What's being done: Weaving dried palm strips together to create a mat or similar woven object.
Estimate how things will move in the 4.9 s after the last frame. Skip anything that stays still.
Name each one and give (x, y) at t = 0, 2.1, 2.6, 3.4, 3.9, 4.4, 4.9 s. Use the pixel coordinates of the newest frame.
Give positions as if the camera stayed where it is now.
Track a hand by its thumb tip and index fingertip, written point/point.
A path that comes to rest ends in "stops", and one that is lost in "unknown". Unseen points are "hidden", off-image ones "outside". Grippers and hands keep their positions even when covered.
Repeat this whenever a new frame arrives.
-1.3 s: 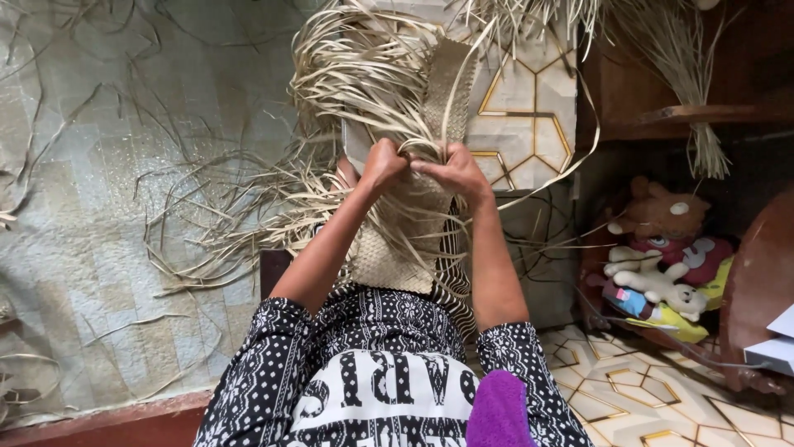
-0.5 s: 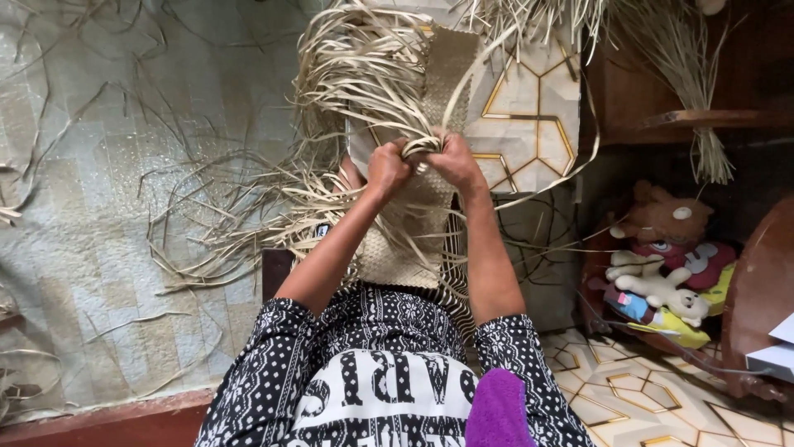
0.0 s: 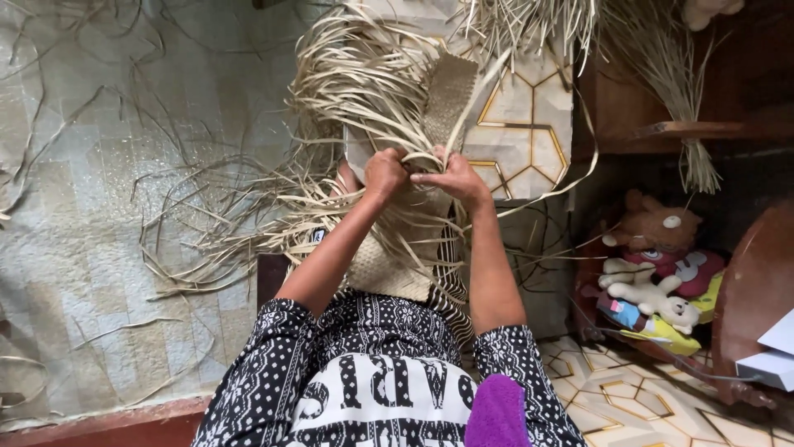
left hand: (402, 167)/(406, 164) (348, 3)/(346, 8) unknown
right hand: (414, 186)/(418, 170) (370, 223)/(417, 184) (376, 241)/(422, 206) (488, 294)/(492, 287) (454, 184)/(441, 170) (414, 152)/(419, 145) (411, 157)/(409, 154)

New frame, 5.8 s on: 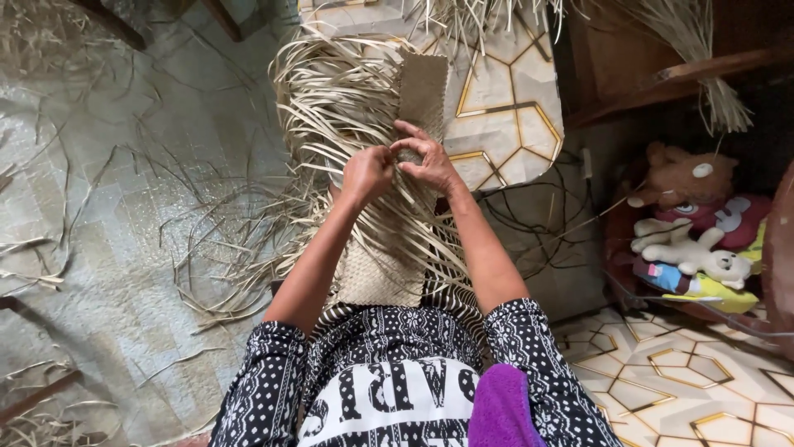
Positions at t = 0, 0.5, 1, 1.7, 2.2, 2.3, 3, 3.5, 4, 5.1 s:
partly woven palm mat with loose strips: (396, 183) (397, 179) (384, 179) (389, 180) (387, 180) (387, 179) (385, 176) (384, 177) (381, 178) (375, 181)
left hand: (392, 167)/(391, 165) (331, 217)/(324, 230) (295, 192)/(297, 197) (359, 191)/(362, 187) (362, 185)/(363, 183) stops
right hand: (396, 166)/(391, 149) (394, 161)/(393, 149) (389, 158)/(388, 147) (392, 159)/(393, 148) (395, 154)/(394, 142) (387, 153)/(385, 145) (350, 173)/(355, 169) (369, 195)/(370, 188) (369, 192)/(377, 184) (364, 189)/(377, 182)

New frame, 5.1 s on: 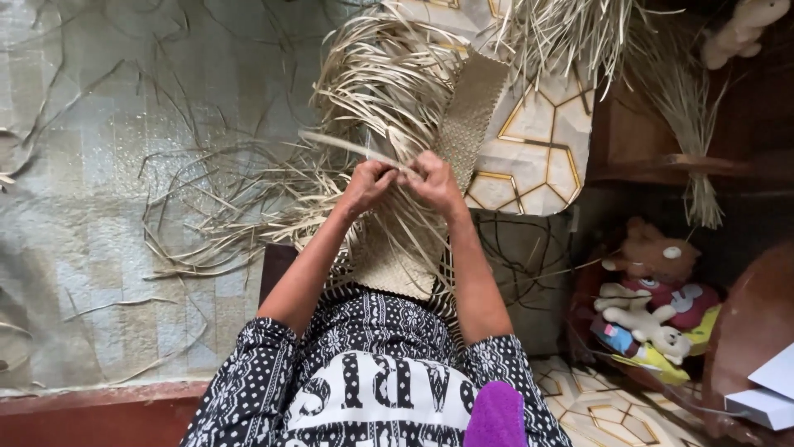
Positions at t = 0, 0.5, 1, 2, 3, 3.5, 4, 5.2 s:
left hand: (394, 173)/(397, 172) (400, 173)/(397, 176) (403, 176)/(404, 173) (410, 176)/(409, 175) (415, 168)/(414, 174) (409, 173)/(413, 172) (417, 162)/(417, 170) (416, 161)/(413, 164)
right hand: (398, 181)/(413, 178) (406, 185)/(410, 186) (399, 159)/(403, 148) (402, 158)/(410, 159) (419, 169)/(420, 173) (409, 178)/(415, 168) (421, 168)/(433, 168) (419, 176)/(430, 165)

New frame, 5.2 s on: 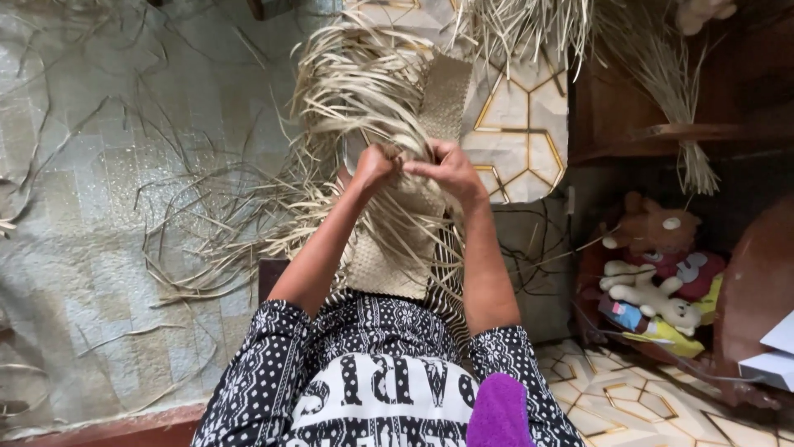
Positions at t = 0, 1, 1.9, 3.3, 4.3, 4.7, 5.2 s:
left hand: (400, 164)/(398, 168) (401, 167)/(404, 170) (410, 160)/(411, 166) (405, 172)/(412, 159) (398, 172)/(404, 162) (394, 177)/(398, 170) (377, 47)/(380, 50)
right hand: (400, 178)/(409, 166) (403, 172)/(410, 162) (406, 162)/(405, 149) (403, 174)/(412, 149) (368, 213)/(386, 189) (371, 218)/(407, 184) (367, 215)/(408, 181)

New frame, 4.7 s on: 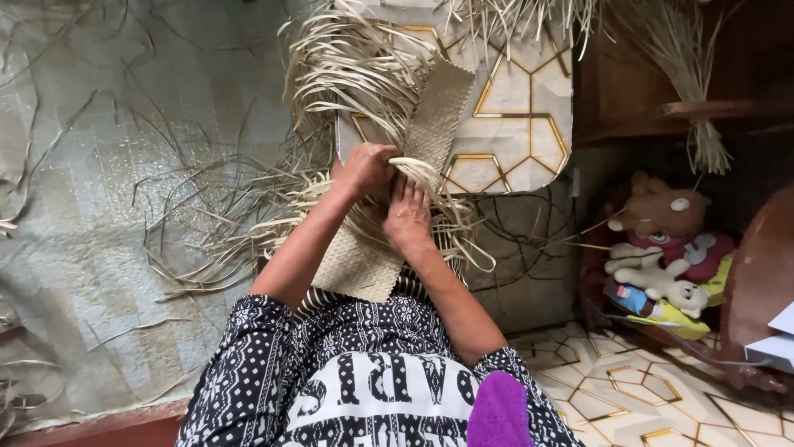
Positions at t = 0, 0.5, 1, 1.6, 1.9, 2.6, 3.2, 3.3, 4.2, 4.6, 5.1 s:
left hand: (389, 167)/(393, 161) (365, 31)/(368, 34) (326, 17)/outside (405, 204)/(409, 185) (395, 169)/(401, 166) (414, 167)/(418, 169) (427, 166)/(427, 164) (405, 163)/(410, 162) (327, 169)/(327, 161) (389, 171)/(381, 172) (388, 176)/(380, 182)
right hand: (366, 211)/(402, 176) (361, 209)/(403, 173) (361, 208)/(401, 173) (399, 160)/(390, 151) (400, 155)/(398, 152) (448, 109)/(494, 68) (427, 128)/(457, 103) stops

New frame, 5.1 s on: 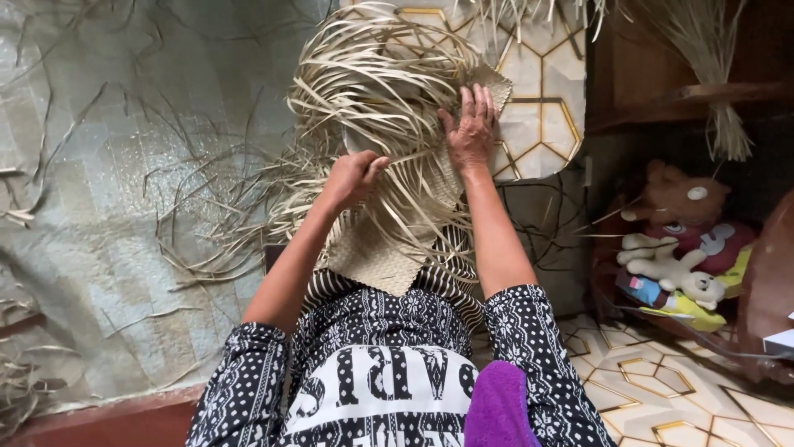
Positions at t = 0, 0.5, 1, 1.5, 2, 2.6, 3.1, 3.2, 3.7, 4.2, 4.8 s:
partly woven palm mat with loose strips: (407, 171) (399, 175) (390, 171) (394, 170) (395, 170) (397, 170) stops
left hand: (389, 165)/(382, 171) (269, 161)/(286, 153) (283, 172)/(324, 166) (299, 157)/(312, 169) (403, 159)/(392, 170) (383, 168)/(386, 169) (381, 169)/(386, 170) (379, 169)/(386, 169) (383, 165)/(382, 168) stops
right hand: (435, 112)/(463, 88) (435, 113)/(461, 88) (434, 110)/(460, 86) (437, 111)/(462, 88) (435, 113)/(461, 88) (391, 145)/(397, 151) (386, 148)/(392, 153) (381, 150)/(381, 151) (383, 182)/(384, 172) (393, 176)/(395, 172) (378, 142)/(385, 137)

